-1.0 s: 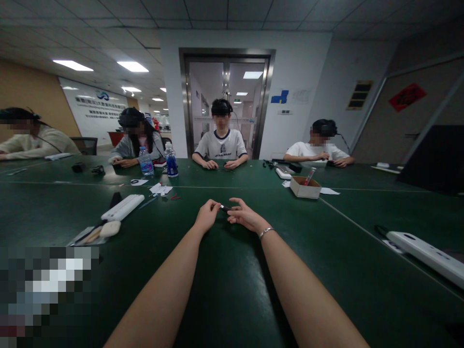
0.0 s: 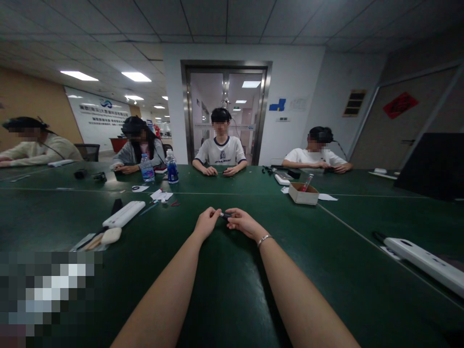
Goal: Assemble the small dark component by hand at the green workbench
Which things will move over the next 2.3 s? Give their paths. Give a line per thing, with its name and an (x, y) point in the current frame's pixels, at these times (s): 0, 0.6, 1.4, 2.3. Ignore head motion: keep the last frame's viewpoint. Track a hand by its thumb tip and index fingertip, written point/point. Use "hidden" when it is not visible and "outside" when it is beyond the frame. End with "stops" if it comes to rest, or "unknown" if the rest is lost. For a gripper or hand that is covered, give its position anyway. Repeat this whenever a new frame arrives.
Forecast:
left hand: (220, 210)/(218, 217) (221, 212)/(222, 208) (224, 215)/(223, 217) unknown
right hand: (227, 220)/(226, 212) (226, 221)/(225, 215) (220, 227)/(224, 221) unknown

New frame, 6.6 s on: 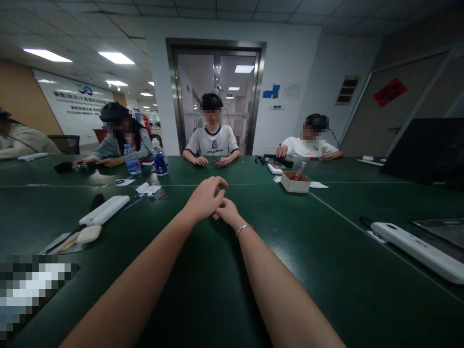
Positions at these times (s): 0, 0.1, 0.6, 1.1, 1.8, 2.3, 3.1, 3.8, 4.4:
left hand: (224, 194)/(227, 190) (215, 195)/(215, 189) (212, 204)/(212, 199) (209, 204)/(208, 201) (210, 203)/(209, 205) (209, 202)/(208, 207) (207, 202)/(211, 204) (207, 201)/(208, 198) (205, 202)/(209, 200)

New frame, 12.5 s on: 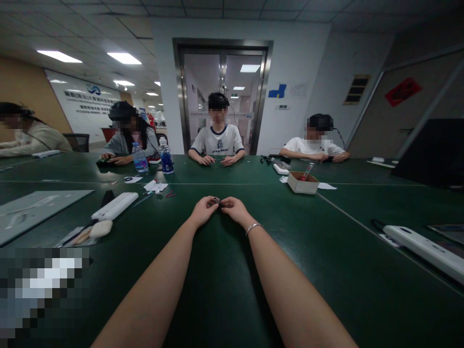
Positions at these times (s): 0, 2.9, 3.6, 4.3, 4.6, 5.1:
left hand: (217, 205)/(219, 201) (216, 201)/(215, 201) (217, 196)/(215, 197) (214, 200)/(212, 197) (217, 200)/(215, 198) (213, 196)/(213, 198)
right hand: (222, 211)/(220, 204) (302, 230)/(295, 216) (219, 201)/(220, 201) (221, 202)/(222, 196) stops

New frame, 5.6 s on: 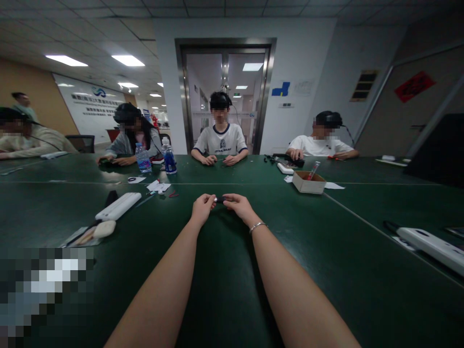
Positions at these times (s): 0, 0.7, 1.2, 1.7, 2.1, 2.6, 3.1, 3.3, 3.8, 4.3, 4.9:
left hand: (216, 195)/(215, 200) (216, 193)/(215, 201) (214, 194)/(215, 205) (214, 196)/(215, 209) (213, 195)/(214, 210) (213, 196)/(214, 209) (214, 196)/(214, 209) (216, 196)/(214, 207) (219, 199)/(218, 198) stops

